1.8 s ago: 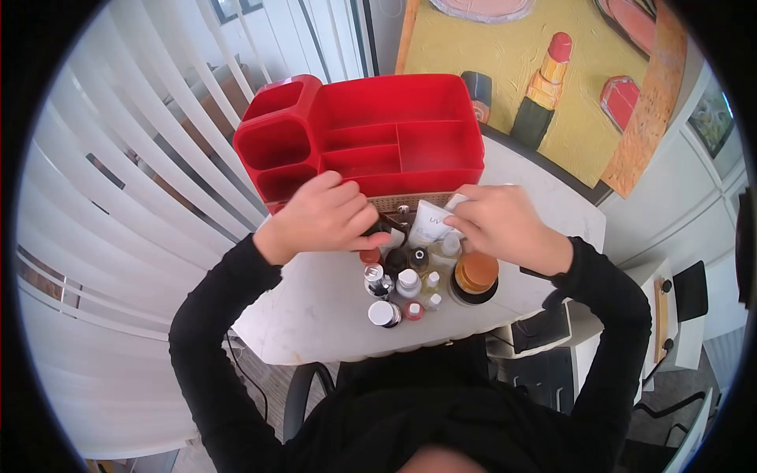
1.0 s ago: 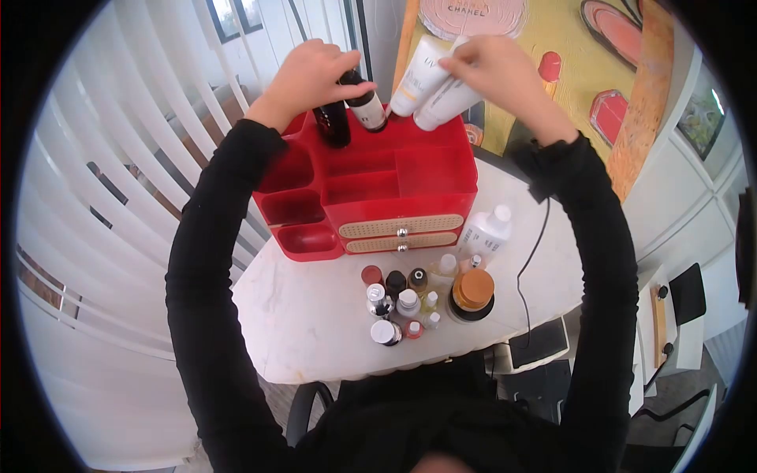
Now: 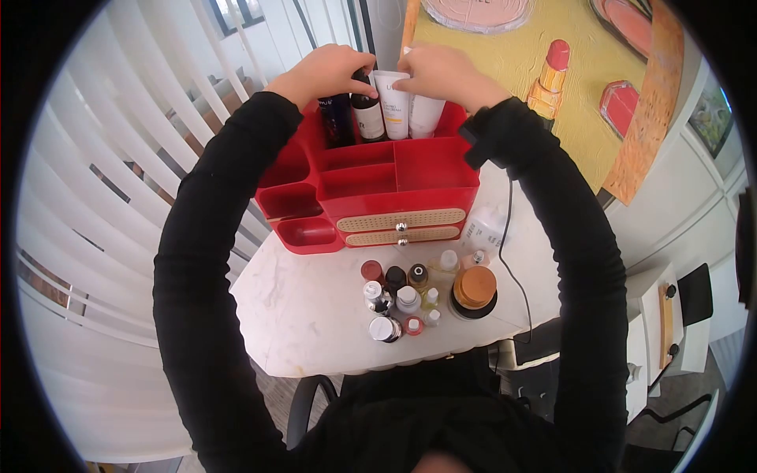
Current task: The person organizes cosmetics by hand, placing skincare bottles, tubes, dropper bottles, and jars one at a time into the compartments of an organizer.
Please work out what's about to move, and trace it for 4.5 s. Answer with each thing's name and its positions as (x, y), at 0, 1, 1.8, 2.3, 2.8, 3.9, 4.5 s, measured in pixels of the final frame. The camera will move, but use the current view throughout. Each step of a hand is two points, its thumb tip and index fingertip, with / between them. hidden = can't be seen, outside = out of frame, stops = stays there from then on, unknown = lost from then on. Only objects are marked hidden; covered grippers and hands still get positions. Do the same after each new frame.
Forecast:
dark blue bottle with gold pump: (336, 118) (324, 121) (326, 102) stops
small white UV sunscreen tube: (394, 105) (387, 102) (390, 102) (387, 91) (386, 92) (383, 99) (383, 99)
large white tube: (426, 112) (422, 110) (421, 103) (413, 92) stops
tall white lotion bottle: (483, 231) (483, 231) (483, 231) (483, 231) (483, 231) (536, 172) (457, 69)
left hand: (375, 91)/(361, 70) (331, 103)/(328, 64) (339, 79)/(336, 56) (402, 139)/(401, 123) (402, 148)/(399, 132) (372, 199)/(380, 173) (394, 192)/(391, 161)
right hand: (397, 82)/(406, 72) (390, 85)/(399, 69) (411, 72)/(381, 51) (408, 67)/(388, 38) (408, 73)/(407, 48) (548, 161)/(553, 120) (454, 37)/(474, 14)

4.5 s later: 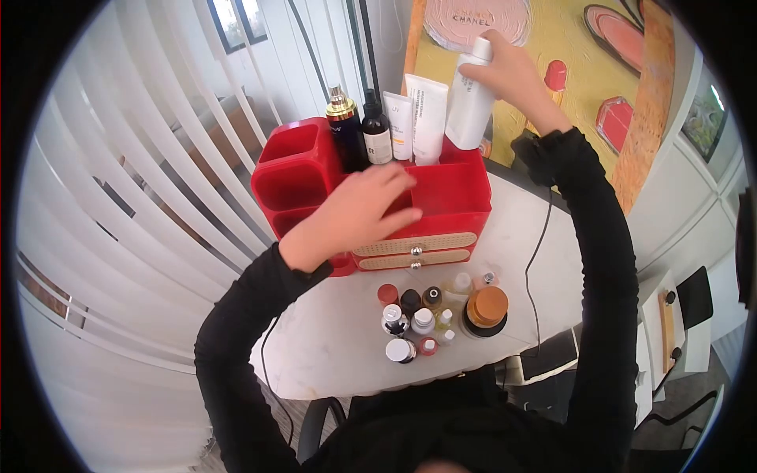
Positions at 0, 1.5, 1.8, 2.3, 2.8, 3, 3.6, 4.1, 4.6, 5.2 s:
large white tube: (427, 118) (427, 119) (426, 119) (428, 121) (426, 99) stops
tall white lotion bottle: (471, 97) (462, 123) stops
coral red bottle: (388, 294) (388, 294) (388, 294) (388, 294) (388, 294) (388, 294) (388, 294) hidden hidden (340, 157)
brown bottle with black cap: (409, 302) (409, 302) (409, 302) (409, 302) (409, 302) (409, 302) (409, 302) (406, 294) (403, 287) (358, 144)
amber dropper bottle with black top: (433, 298) (433, 298) (433, 298) (433, 298) (433, 298) (433, 298) (433, 298) (427, 299) (426, 291) (409, 129)
left hand: (413, 217)/(409, 187) (410, 165)/(394, 164) (393, 162)/(383, 150) (388, 171)/(386, 155) (394, 177)/(385, 160) (394, 178)/(385, 171) (401, 271)/(395, 258) (421, 306)/(410, 297) (405, 304)/(407, 288) (354, 142)/(356, 127)
right hand: (466, 65)/(483, 41) (432, 109)/(437, 84) (434, 104)/(438, 83) (424, 86)/(424, 67) (404, 114)/(392, 91) (394, 120)/(388, 99) (441, 282)/(435, 269) (439, 303)/(430, 290) (440, 292)/(428, 281) (419, 118)/(411, 97)

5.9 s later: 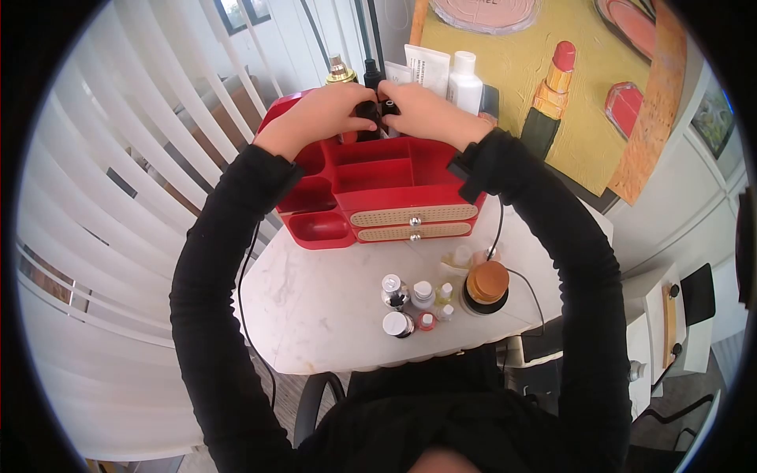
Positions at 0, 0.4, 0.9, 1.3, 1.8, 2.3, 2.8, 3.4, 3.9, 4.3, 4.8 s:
frosted pale yellow bottle: (458, 259) (458, 259) (458, 259) (458, 259) (458, 259) (463, 259) (439, 205) (415, 109) (414, 113) (412, 110) (417, 106)
square pink bottle with silver top: (486, 257) (486, 257) (486, 257) (486, 257) (486, 257) (489, 256) (514, 226) (452, 103) (437, 100) (435, 104) (439, 109)
left hand: (368, 121)/(375, 100) (352, 127)/(360, 94) (339, 109)/(346, 84) (339, 117)/(343, 108) (424, 243)/(446, 220) (453, 273)/(470, 254) (423, 210)/(444, 186) (407, 104)/(423, 91) (401, 107)/(416, 94) (403, 107)/(409, 88) (411, 110)/(423, 93)
right hand: (381, 117)/(381, 100) (374, 124)/(379, 108) (388, 111)/(378, 101) (388, 115)/(374, 99) (490, 236)/(476, 228) (496, 264)/(484, 250) (526, 233)/(518, 215) (454, 101)/(468, 92) (430, 91)/(449, 87) (430, 91)/(447, 91) (439, 95)/(444, 93)

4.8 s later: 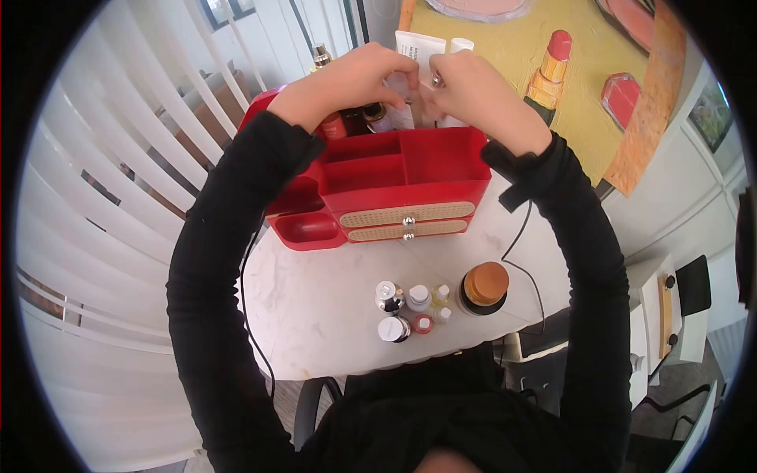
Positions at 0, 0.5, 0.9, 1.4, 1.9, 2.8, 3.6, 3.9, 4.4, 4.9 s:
square pink bottle with silver top: (432, 101) (431, 93) (436, 100) (434, 113) (441, 99) (429, 110) (422, 118) stops
left hand: (401, 102)/(414, 84) (389, 103)/(399, 85) (387, 97)/(407, 85) (400, 89)/(405, 91) (397, 92)/(410, 94) (378, 99)/(409, 91) (385, 103)/(410, 92) (385, 90)/(413, 75) (365, 104)/(369, 88) (365, 103)/(370, 88)
right hand: (432, 86)/(438, 84) (431, 81)/(438, 75) (449, 94)/(444, 81) (443, 105)/(436, 87) (456, 98)/(450, 80) (450, 103)/(436, 88) (429, 116)/(431, 115) (434, 100)/(432, 99) (397, 80)/(393, 72) (395, 82)/(392, 73)

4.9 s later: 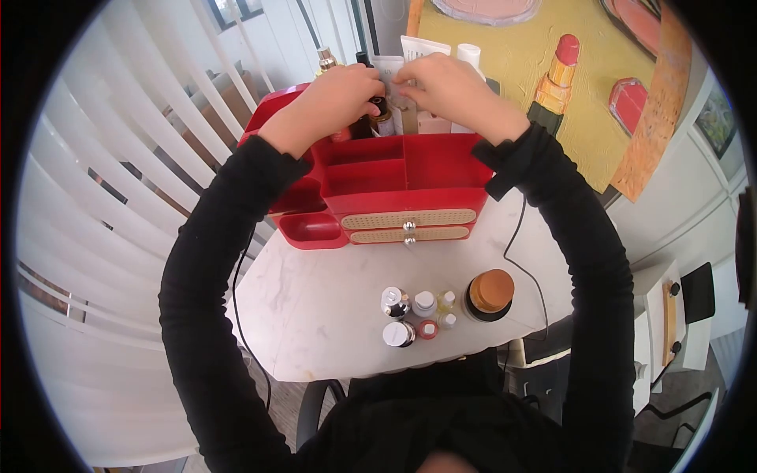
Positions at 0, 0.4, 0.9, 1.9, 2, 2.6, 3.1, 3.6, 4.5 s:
shiny silver bottle: (395, 302) (395, 302) (395, 302) (395, 302) (394, 300) (317, 249) (336, 125) (344, 120) (332, 126)
small white pump bottle: (423, 304) (423, 304) (423, 304) (423, 304) (419, 308) (418, 249) (378, 136) stops
left hand: (373, 108)/(378, 93) (374, 102)/(375, 96) (343, 126)/(354, 112) (397, 314)/(408, 280) (395, 313)/(405, 281) (325, 262)/(318, 232) (349, 131)/(327, 111) (354, 129)/(329, 111) (341, 117)/(315, 109)
right hand: (403, 87)/(400, 79) (407, 87)/(394, 83) (459, 138)/(443, 114) (452, 311)/(425, 296) (440, 303)/(430, 300) (456, 245)/(433, 226) (382, 124)/(371, 109) (368, 131)/(359, 110) (425, 152)/(405, 121)

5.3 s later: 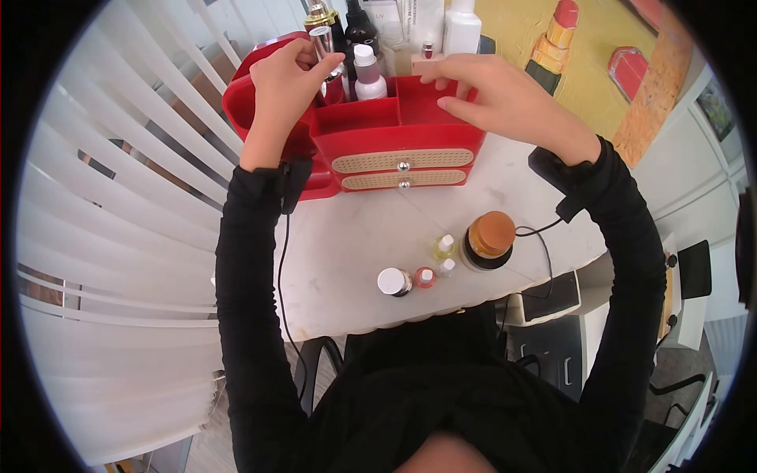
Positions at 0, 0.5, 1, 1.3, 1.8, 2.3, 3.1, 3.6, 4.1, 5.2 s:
shiny silver bottle: (330, 66) (338, 59) (338, 59) (338, 59) (338, 59) (338, 59) (338, 59) (338, 59) (346, 49) (318, 63)
dark blue jar with silver lid: (394, 281) (398, 283) (402, 285) (402, 286) (324, 173) (337, 102) (350, 111) (347, 109) stops
coral nail polish with white cap: (425, 277) (425, 277) (424, 276) (423, 275) (425, 272) (421, 262) (388, 108) stops
clear nail polish with white cap: (446, 267) (446, 267) hidden hidden hidden hidden (417, 111) stops
left hand: (337, 58)/(318, 54) (423, 293)/(426, 254) (407, 301)/(406, 273) (404, 296)/(413, 272) (339, 183)/(333, 145) (352, 116)/(345, 94) (365, 117)/(348, 100) (373, 119)/(359, 94) (359, 123)/(347, 85) (312, 104)/(312, 81)
right hand: (447, 94)/(423, 69) (461, 263)/(455, 247) (445, 278)/(436, 273) (449, 279)/(439, 273) (450, 280)/(440, 274) (455, 272)/(438, 263) (408, 91)/(386, 90) (395, 101)/(374, 97) (356, 32)/(342, 13) (299, 51)/(305, 36)

